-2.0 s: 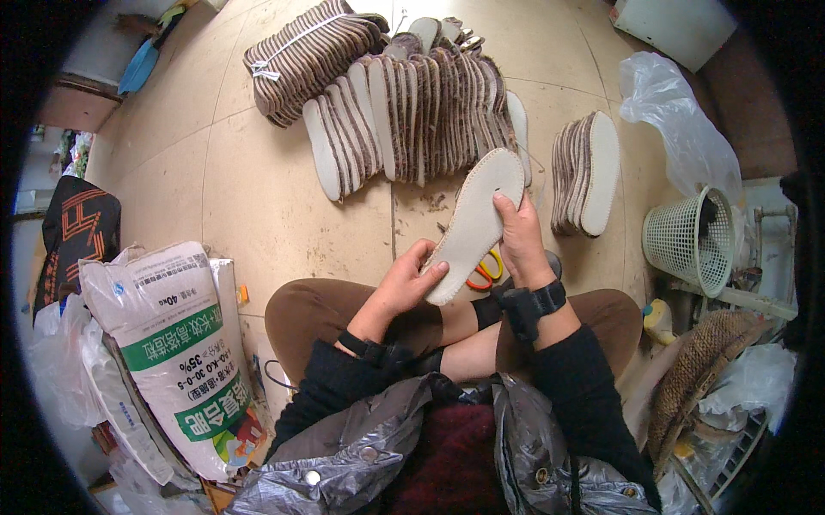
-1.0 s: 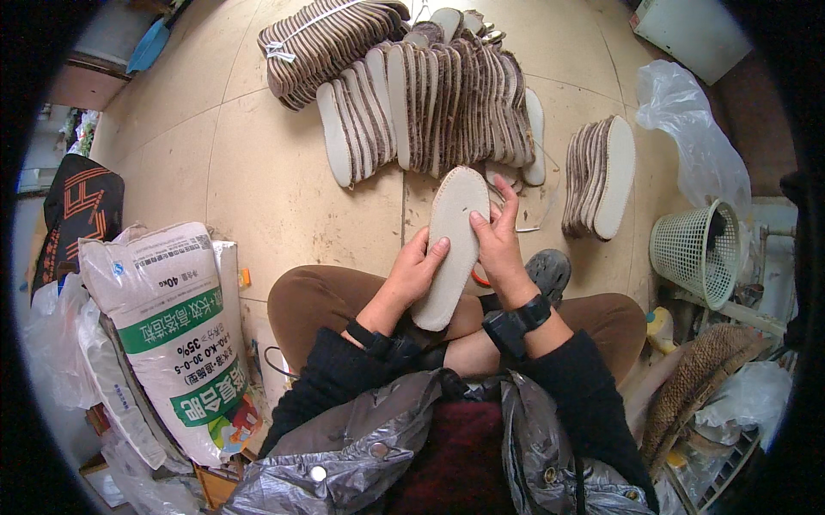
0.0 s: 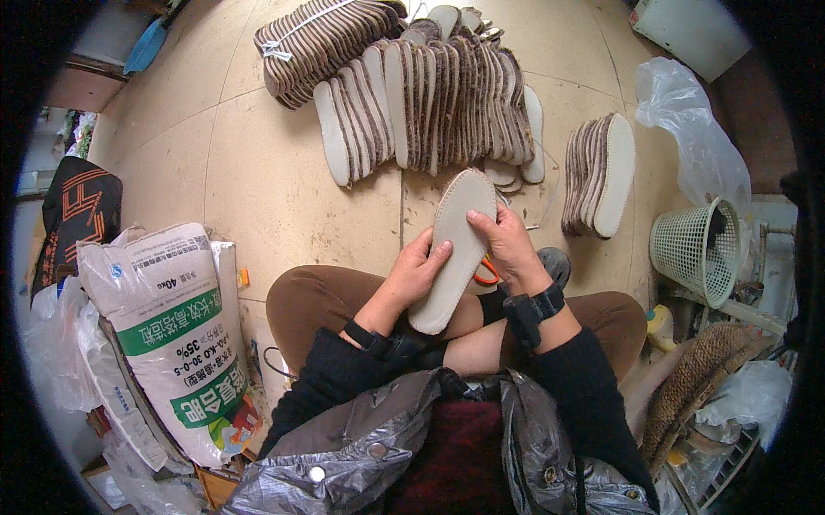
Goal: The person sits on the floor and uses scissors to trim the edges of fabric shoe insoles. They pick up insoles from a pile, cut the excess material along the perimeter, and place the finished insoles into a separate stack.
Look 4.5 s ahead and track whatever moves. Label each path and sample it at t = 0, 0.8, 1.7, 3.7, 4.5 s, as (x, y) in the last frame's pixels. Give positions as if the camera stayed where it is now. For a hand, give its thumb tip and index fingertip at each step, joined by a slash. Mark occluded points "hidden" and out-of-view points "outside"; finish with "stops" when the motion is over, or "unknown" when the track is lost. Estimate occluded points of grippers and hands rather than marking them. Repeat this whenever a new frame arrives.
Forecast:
white-backed fur insole: (456, 247) (458, 248) (467, 253) (636, 172) (621, 172)
right hand: (472, 211)/(466, 202) (473, 208)/(466, 201) (507, 186)/(499, 185) (649, 184)/(646, 175) (627, 186)/(636, 189)

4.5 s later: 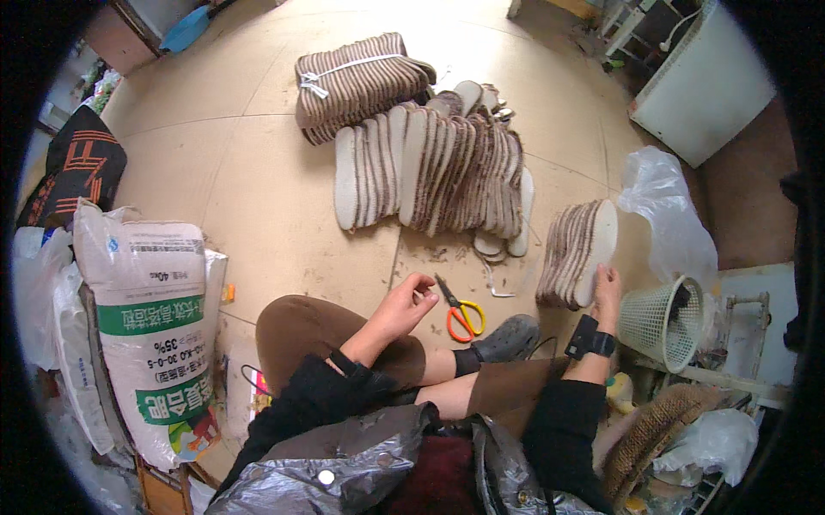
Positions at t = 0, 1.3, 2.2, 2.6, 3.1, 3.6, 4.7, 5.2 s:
white-backed fur insole: hidden (407, 159) (468, 326) (470, 290) (519, 197) (500, 197) stops
white-backed fur insole: hidden hidden (460, 289) (438, 270) (430, 252) (465, 259) (467, 260) (448, 269)
white-backed fur insole: hidden hidden (455, 289) (456, 281) (458, 271) (459, 261) (425, 264) (406, 273)
left hand: (434, 295)/(429, 281) (409, 202)/(389, 180) (444, 341)/(442, 310) (424, 307)/(427, 289) (414, 299)/(412, 280) (451, 334)/(451, 301) (428, 299)/(428, 296) (394, 271)/(396, 283)
right hand: (600, 264)/(608, 267) (497, 267)/(512, 237) (450, 321)/(457, 294) (469, 293)/(475, 273) (499, 230)/(516, 215) (451, 316)/(464, 286) (466, 307)/(453, 298) (465, 316)/(452, 306)

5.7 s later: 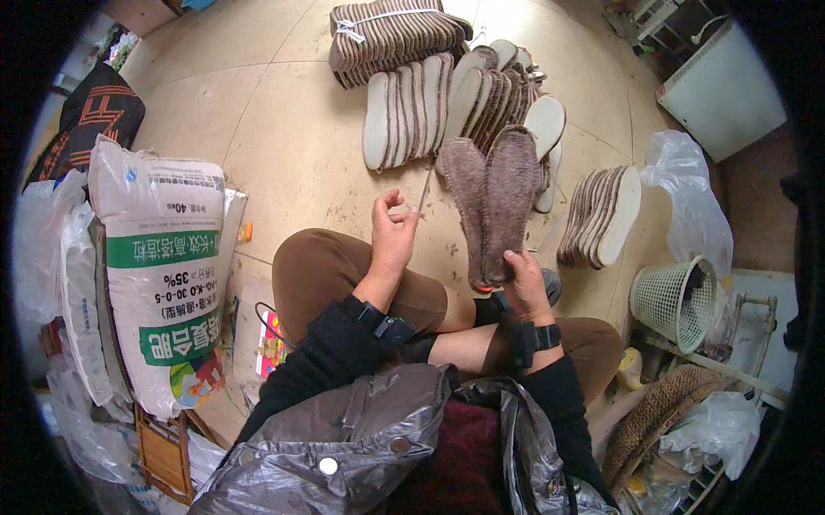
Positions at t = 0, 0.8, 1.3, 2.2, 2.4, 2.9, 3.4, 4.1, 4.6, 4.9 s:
white-backed fur insole: (508, 203) (471, 214) (455, 229) (489, 204) (476, 204) (515, 144) (494, 167) stops
white-backed fur insole: (467, 203) (427, 211) (414, 228) (444, 208) (432, 206) (446, 228) (466, 251) (462, 254) (452, 236) (447, 233)
left hand: (409, 203)/(403, 199) (406, 199)/(393, 188) (408, 191)/(402, 182) (394, 187)/(405, 195) (432, 204)/(438, 200) (439, 213)/(442, 206) (462, 238)/(465, 230) (460, 238)/(461, 229) (447, 216)/(453, 209) (438, 208)/(447, 202)
right hand: (506, 252)/(495, 238) (491, 264)/(478, 252) (491, 274)/(479, 263) (503, 258)/(491, 246) (500, 253)/(489, 243) (525, 194)/(538, 185) (510, 195)/(506, 197) (516, 201)/(510, 210) (486, 264)/(489, 248) (481, 260)/(484, 241)

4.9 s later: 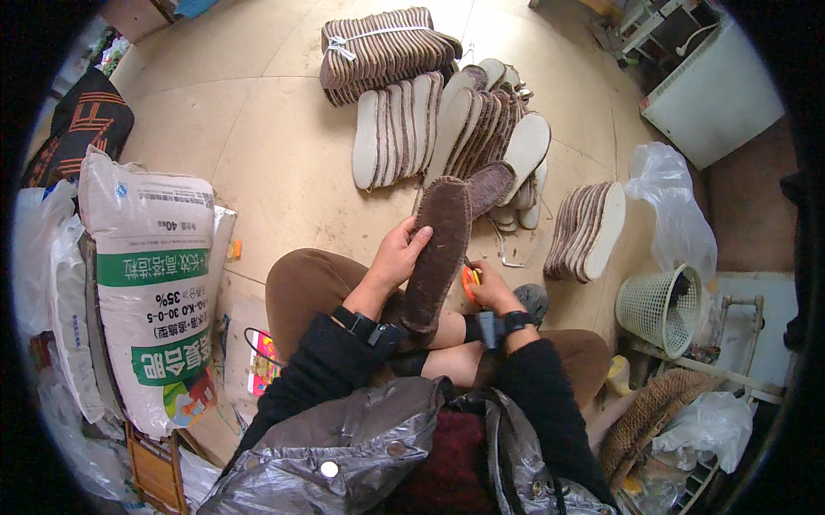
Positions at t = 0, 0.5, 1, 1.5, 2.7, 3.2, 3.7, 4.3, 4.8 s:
orange and yellow scissors: (472, 276) (498, 273) (501, 262) (501, 262) (483, 282) stops
white-backed fur insole: (437, 252) (436, 257) (440, 262) (434, 254) (435, 240) (442, 247) (453, 254) (501, 234) (496, 232)
left hand: (429, 228)/(436, 222) (432, 232)/(440, 230) (436, 237)/(442, 238) (425, 228)/(432, 226) (415, 223)/(423, 218) (424, 227)/(431, 223) (451, 256)/(446, 241) (410, 224)/(409, 236) (454, 258)/(445, 267)
right hand: (469, 276)/(471, 258) (481, 277)/(484, 256) (486, 261)/(482, 254) (485, 261)/(493, 263) (495, 250)/(501, 256) (478, 256)/(472, 247) (463, 266)/(454, 258) (512, 239)/(506, 228) (506, 240)/(500, 230)

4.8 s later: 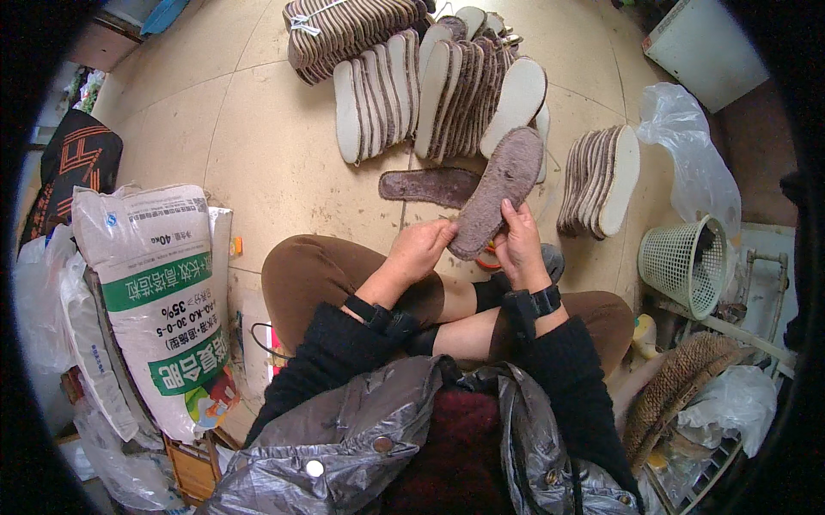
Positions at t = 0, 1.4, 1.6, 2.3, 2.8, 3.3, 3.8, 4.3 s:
white-backed fur insole: (431, 187) (443, 187) (445, 187) (458, 193) (488, 230) (497, 235) (476, 211) (482, 222)
white-backed fur insole: (498, 192) (550, 184) (549, 186) (488, 192) hidden hidden hidden hidden
left hand: (453, 225)/(447, 235) (417, 194)/(411, 175) (412, 186)/(414, 169) (450, 212)/(457, 208) (471, 250)/(476, 248) (476, 251)/(481, 250) (459, 228)/(466, 226) (462, 237)/(464, 238)
right hand: (509, 200)/(502, 189) (547, 198)/(551, 191) (547, 198)/(549, 193) (475, 215)/(467, 205) (522, 193)/(540, 180) (552, 185)/(541, 184) (560, 191)/(547, 195) (549, 182)/(545, 167)

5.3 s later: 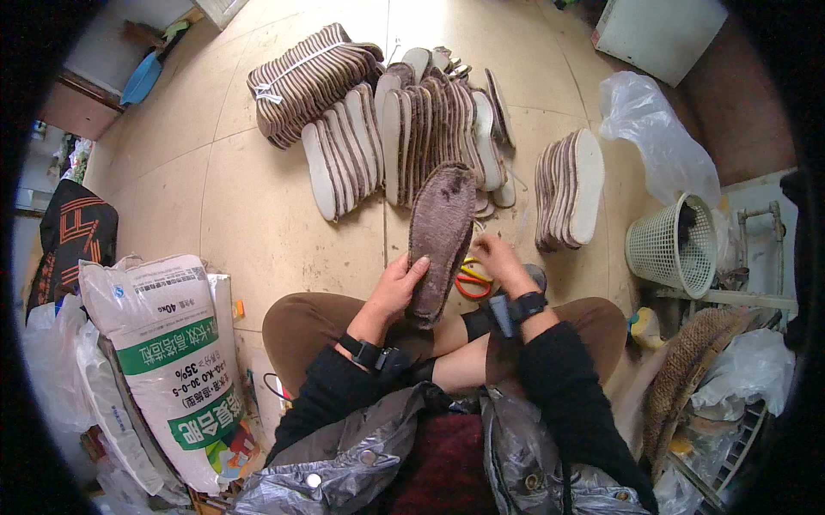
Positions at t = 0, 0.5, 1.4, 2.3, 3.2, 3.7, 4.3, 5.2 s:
orange and yellow scissors: (470, 277) (459, 269) (497, 233) (495, 229) (451, 259) (451, 258) (453, 256) (462, 248)
white-backed fur insole: (440, 241) (423, 231) (437, 242) (425, 235) (410, 227) (388, 220) (382, 223) (413, 224)
white-backed fur insole: hidden hidden hidden hidden (432, 304) (427, 287) (426, 284) (440, 301)
left hand: (426, 259)/(434, 255) (411, 250)/(423, 244) (421, 260)/(428, 256) (412, 250)/(420, 244) (407, 244)/(419, 236) (388, 237)/(399, 226) (385, 237)/(397, 229) (415, 248)/(423, 236)
right hand: (472, 250)/(479, 246) (465, 269)/(464, 249) (486, 225)/(483, 230) (478, 222)/(490, 206) (444, 253)/(453, 232) (442, 259)/(452, 236) (444, 255)/(453, 233) (448, 245)/(461, 223)

